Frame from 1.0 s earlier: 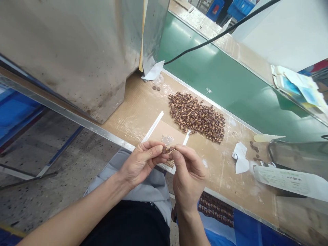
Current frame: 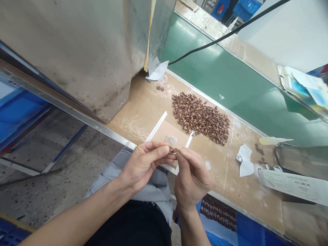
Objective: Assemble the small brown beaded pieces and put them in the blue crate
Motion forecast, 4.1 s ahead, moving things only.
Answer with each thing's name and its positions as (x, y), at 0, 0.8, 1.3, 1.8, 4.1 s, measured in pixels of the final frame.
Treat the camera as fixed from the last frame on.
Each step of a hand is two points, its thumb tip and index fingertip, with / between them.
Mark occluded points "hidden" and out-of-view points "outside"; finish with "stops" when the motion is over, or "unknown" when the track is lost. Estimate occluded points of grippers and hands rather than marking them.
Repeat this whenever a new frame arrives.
small brown beaded piece: (174, 151) (174, 150) (173, 156) (211, 157) hidden
left hand: (173, 148)/(170, 148) (172, 147)/(170, 147) (168, 159)/(169, 167) (168, 155)/(166, 161) (163, 148)/(160, 146)
right hand: (178, 153)/(178, 152) (179, 153)/(178, 152) (178, 158)/(179, 158) (215, 160)/(212, 157) (206, 208)/(208, 215)

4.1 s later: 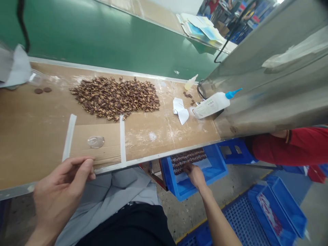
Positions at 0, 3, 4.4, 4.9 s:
right hand: (182, 166)/(186, 169) (143, 119)/(146, 118) unknown

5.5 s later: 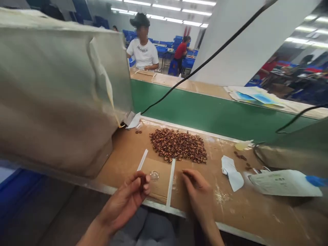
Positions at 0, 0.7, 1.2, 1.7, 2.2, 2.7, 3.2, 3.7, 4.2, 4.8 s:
small brown beaded piece: hidden (162, 190) (151, 194) (164, 188) (176, 176) (153, 178) (152, 178) (153, 178) (152, 178) (159, 173)
small brown disc: hidden (145, 187) (147, 194) (141, 187) (135, 181) (130, 175) (129, 176) (129, 177) (129, 177) (136, 181)
left hand: (138, 182)/(143, 177) (146, 187)/(145, 185) (147, 192)/(147, 192) (145, 192)/(148, 190) (135, 176)/(138, 171) (129, 176)/(133, 171) (128, 176)/(132, 172) (128, 177)/(132, 172) (128, 175)/(133, 173) (135, 180)/(138, 177)
right hand: (183, 174)/(181, 174) (164, 191)/(166, 189) (151, 194)/(154, 192) (165, 187)/(168, 185) (178, 178)/(179, 176) (157, 177)/(154, 178) (155, 178)/(153, 179) (156, 178)/(153, 180) (157, 177)/(153, 178) (162, 175)/(162, 173)

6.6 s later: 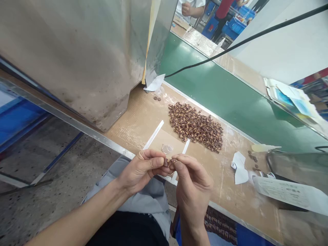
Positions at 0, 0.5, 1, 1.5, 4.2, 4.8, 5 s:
small brown beaded piece: (172, 162) (172, 162) (172, 162) (172, 163) (205, 161) (212, 171) (210, 184)
right hand: (177, 161)/(176, 160) (177, 163)/(177, 162) (177, 163)/(176, 162) (175, 164)/(175, 165) (208, 164)/(206, 161) (218, 174)/(217, 172) (215, 184)/(214, 184)

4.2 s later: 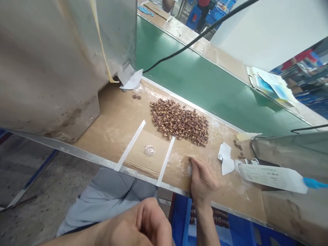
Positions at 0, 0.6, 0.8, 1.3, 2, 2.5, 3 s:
small brown beaded piece: (190, 159) (194, 170) (189, 187) (185, 191) (197, 201) (200, 209) (218, 216)
small brown disc: hidden hidden hidden (182, 193) (194, 202) (196, 208) hidden
right hand: (193, 161)/(191, 159) (200, 172)/(199, 170) (195, 186)/(194, 186) (192, 190)/(192, 194) (203, 203)/(209, 208) (201, 211)/(215, 221) (226, 216)/(221, 213)

